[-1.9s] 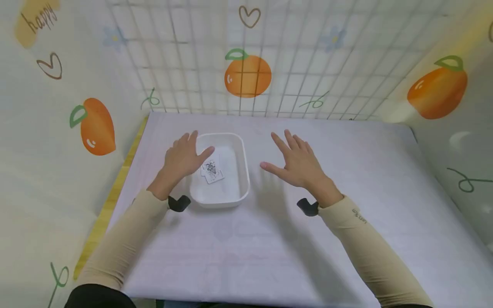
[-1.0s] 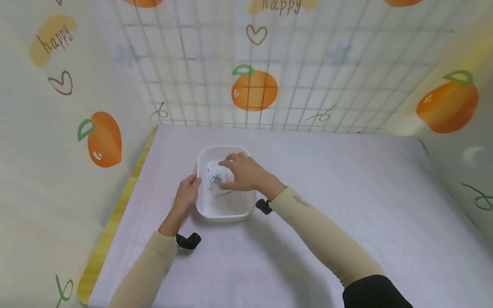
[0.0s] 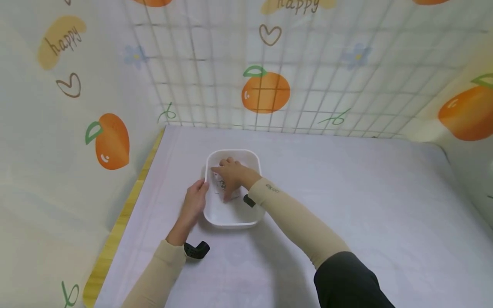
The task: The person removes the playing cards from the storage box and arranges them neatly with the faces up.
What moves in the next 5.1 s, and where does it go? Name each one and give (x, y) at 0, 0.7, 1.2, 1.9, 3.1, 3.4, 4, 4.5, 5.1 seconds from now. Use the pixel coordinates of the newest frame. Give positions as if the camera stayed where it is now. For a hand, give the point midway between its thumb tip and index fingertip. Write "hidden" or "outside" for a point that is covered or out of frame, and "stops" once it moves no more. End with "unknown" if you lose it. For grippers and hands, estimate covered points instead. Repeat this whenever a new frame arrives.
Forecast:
joker playing card: (222, 183) (224, 182) (227, 182) (229, 181) (234, 171) (241, 165) (263, 164) (277, 163) (276, 170)
right hand: (234, 184) (236, 186) (238, 183) (244, 184) (253, 176) (260, 170) (280, 168) (293, 167) (292, 173)

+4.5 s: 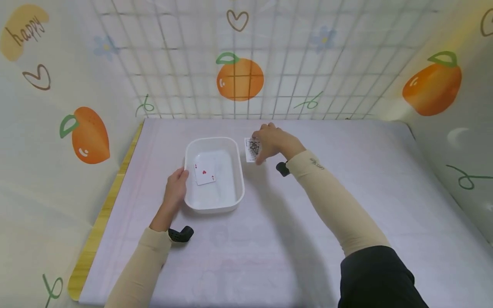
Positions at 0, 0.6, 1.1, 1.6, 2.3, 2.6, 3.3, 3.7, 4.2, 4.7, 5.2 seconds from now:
joker playing card: (253, 148) (254, 155) (252, 160) (250, 163) stops
right hand: (270, 152) (270, 157) (268, 162) (266, 165) (265, 166) (265, 163) (264, 145) (251, 147) (234, 151) (223, 159) (219, 167)

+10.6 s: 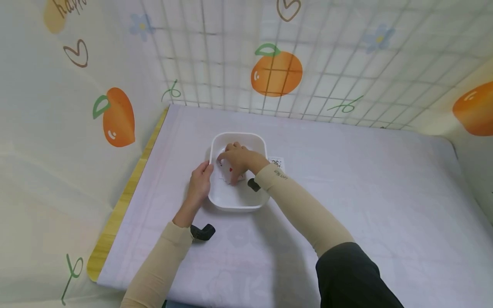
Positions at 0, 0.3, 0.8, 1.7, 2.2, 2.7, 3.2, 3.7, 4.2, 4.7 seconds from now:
ace of hearts playing card: (231, 169) (231, 169) (234, 167) (246, 159) (258, 156) (276, 155) (296, 157) (300, 161) (303, 166) (301, 169)
right hand: (241, 172) (241, 172) (243, 170) (256, 161) (267, 158) (285, 156) (302, 159) (307, 162) (309, 165) (308, 169)

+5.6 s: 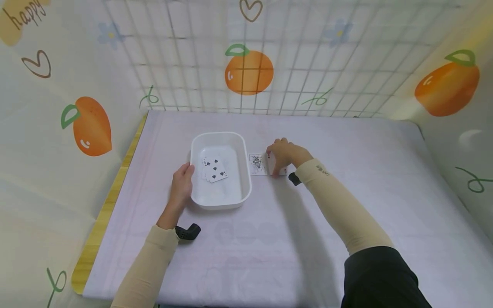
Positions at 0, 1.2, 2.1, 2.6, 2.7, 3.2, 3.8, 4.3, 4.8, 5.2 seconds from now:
right hand: (285, 165) (272, 148) (237, 156) (229, 160) (226, 162) (223, 165) stops

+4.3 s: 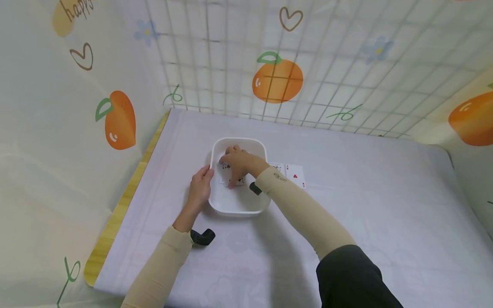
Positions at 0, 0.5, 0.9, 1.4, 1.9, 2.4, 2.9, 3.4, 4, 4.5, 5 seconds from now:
five of spades playing card: (232, 173) (232, 173) (233, 172) (234, 172) (234, 172) (234, 171) (238, 167) (244, 162) (254, 158) (271, 156) (286, 157)
right hand: (240, 174) (240, 174) (243, 173) (244, 173) (244, 173) (245, 172) (249, 168) (255, 164) (266, 160) (282, 159) (297, 161)

